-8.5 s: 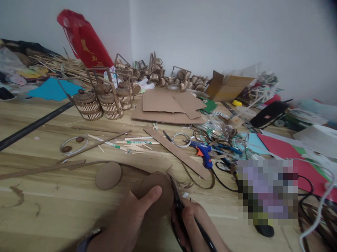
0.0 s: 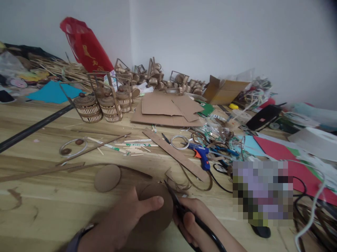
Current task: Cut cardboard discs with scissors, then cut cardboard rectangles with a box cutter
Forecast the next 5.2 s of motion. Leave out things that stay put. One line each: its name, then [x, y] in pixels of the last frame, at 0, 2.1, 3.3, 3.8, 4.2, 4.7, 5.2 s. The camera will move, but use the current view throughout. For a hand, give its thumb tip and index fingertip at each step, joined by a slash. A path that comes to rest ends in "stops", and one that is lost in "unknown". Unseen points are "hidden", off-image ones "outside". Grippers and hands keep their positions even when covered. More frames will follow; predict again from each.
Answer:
left hand: [162, 197]/[156, 188] [162, 191]/[156, 182] [161, 193]/[157, 179] [162, 196]/[158, 183] [162, 191]/[158, 182] [164, 192]/[161, 187] [165, 196]/[166, 192]
right hand: [186, 212]/[179, 226] [189, 210]/[176, 230] [178, 209]/[180, 228] [178, 209]/[184, 231] [178, 208]/[186, 230] [184, 222]/[181, 226] [179, 210]/[184, 230]

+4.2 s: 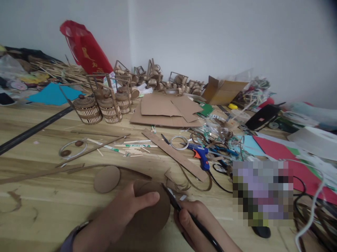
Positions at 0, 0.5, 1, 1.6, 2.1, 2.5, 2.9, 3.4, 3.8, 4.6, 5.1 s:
brown cardboard disc: [151, 206] [154, 210] [154, 211] [152, 214] [153, 215] [155, 217] [156, 219] stops
black scissors: [179, 211] [181, 211] [180, 212] [180, 213] [180, 214] [182, 218] [183, 221] [183, 220] [181, 218] stops
left hand: [161, 191]/[158, 182] [163, 192]/[160, 188] [164, 196]/[165, 192] [163, 198]/[162, 192] [162, 200]/[162, 190] [165, 205]/[163, 196] [167, 206]/[165, 196] [166, 206]/[162, 196] [167, 208]/[168, 193] [169, 211]/[173, 196] [165, 202]/[163, 195]
right hand: [176, 208]/[185, 231] [182, 222]/[180, 227] [177, 211]/[183, 231] [178, 214]/[189, 235] [180, 214]/[188, 238] [193, 224]/[183, 237] [181, 224]/[182, 240] [188, 222]/[184, 239] [183, 215]/[188, 241] [181, 217]/[190, 244] [181, 213]/[188, 241]

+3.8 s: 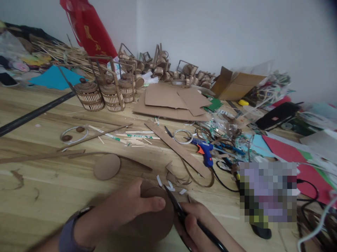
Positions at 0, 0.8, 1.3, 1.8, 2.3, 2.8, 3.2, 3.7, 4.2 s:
brown cardboard disc: [154, 212] [154, 212] [156, 211] [158, 192] [158, 195] stops
black scissors: [181, 213] [180, 214] [181, 212] [182, 206] [183, 208] stops
left hand: [167, 201]/[168, 186] [170, 205]/[174, 190] [165, 195]/[163, 187] [166, 183]/[169, 170] [167, 187]/[166, 183] [167, 186]/[166, 181] [167, 187]/[168, 180] stops
right hand: [185, 212]/[186, 236] [182, 214]/[188, 238] [183, 209]/[186, 236] [185, 211]/[178, 225] [201, 215]/[172, 221] [198, 215]/[173, 224] [186, 207]/[170, 228] [183, 206]/[173, 231] [185, 206]/[173, 229]

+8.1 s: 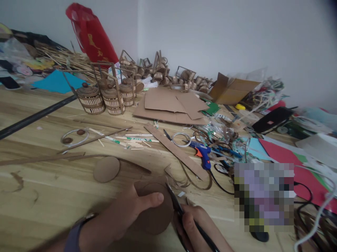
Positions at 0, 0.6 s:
left hand: [165, 194]/[168, 183] [167, 197]/[171, 191]
right hand: [179, 207]/[179, 238] [186, 215]/[179, 234]

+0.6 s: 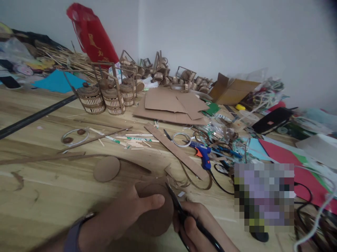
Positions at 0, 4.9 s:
left hand: [167, 197]/[171, 191] [167, 196]/[162, 190]

